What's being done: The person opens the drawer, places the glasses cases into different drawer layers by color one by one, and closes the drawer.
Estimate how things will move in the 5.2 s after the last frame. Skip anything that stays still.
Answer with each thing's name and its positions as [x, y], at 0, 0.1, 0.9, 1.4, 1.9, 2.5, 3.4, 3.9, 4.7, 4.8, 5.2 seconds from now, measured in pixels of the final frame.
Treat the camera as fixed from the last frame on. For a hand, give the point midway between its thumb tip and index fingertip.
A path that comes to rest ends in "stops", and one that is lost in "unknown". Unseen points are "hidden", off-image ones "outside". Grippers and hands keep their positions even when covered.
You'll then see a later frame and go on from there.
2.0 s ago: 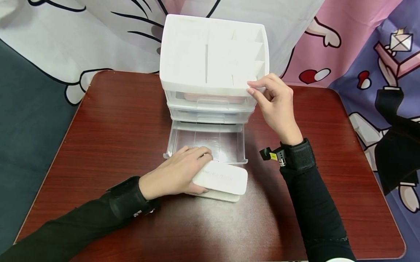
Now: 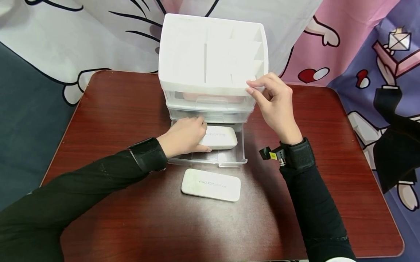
left hand: [200, 141] [199, 141] [195, 139] [194, 131] [195, 131] [196, 133] [195, 135] [194, 134] [200, 147] [206, 152] [216, 174]

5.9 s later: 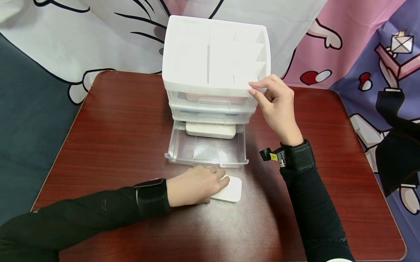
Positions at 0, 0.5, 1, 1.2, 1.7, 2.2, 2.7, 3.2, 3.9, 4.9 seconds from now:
white glasses case: [213, 186] [213, 186] [217, 187] [221, 180] [219, 162] [212, 145] stops
left hand: [211, 190] [213, 184] [214, 183] [215, 178] [214, 163] [208, 148] [210, 147] [210, 148] [208, 146] [204, 152]

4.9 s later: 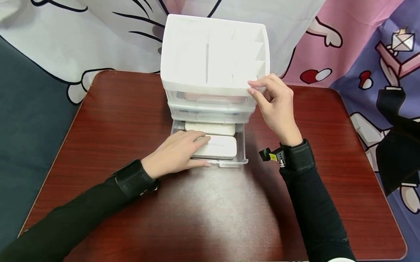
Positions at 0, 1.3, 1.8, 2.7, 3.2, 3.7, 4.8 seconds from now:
left hand: [203, 152] [176, 158] [175, 150] [173, 147] [174, 147] [175, 146] [177, 140]
right hand: [244, 87] [256, 105] [236, 134] [235, 154] [236, 153] [237, 150] [238, 143]

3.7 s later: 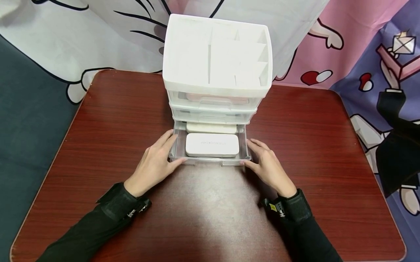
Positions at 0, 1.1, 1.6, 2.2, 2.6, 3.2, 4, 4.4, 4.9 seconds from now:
clear plastic drawer: [210, 143] [211, 139] [211, 136] [211, 135] [211, 134] [211, 132] [212, 129] stops
left hand: [177, 147] [178, 141] [177, 138] [172, 134] [171, 128] [173, 123] stops
right hand: [239, 151] [239, 144] [239, 140] [239, 137] [241, 133] [241, 128] stops

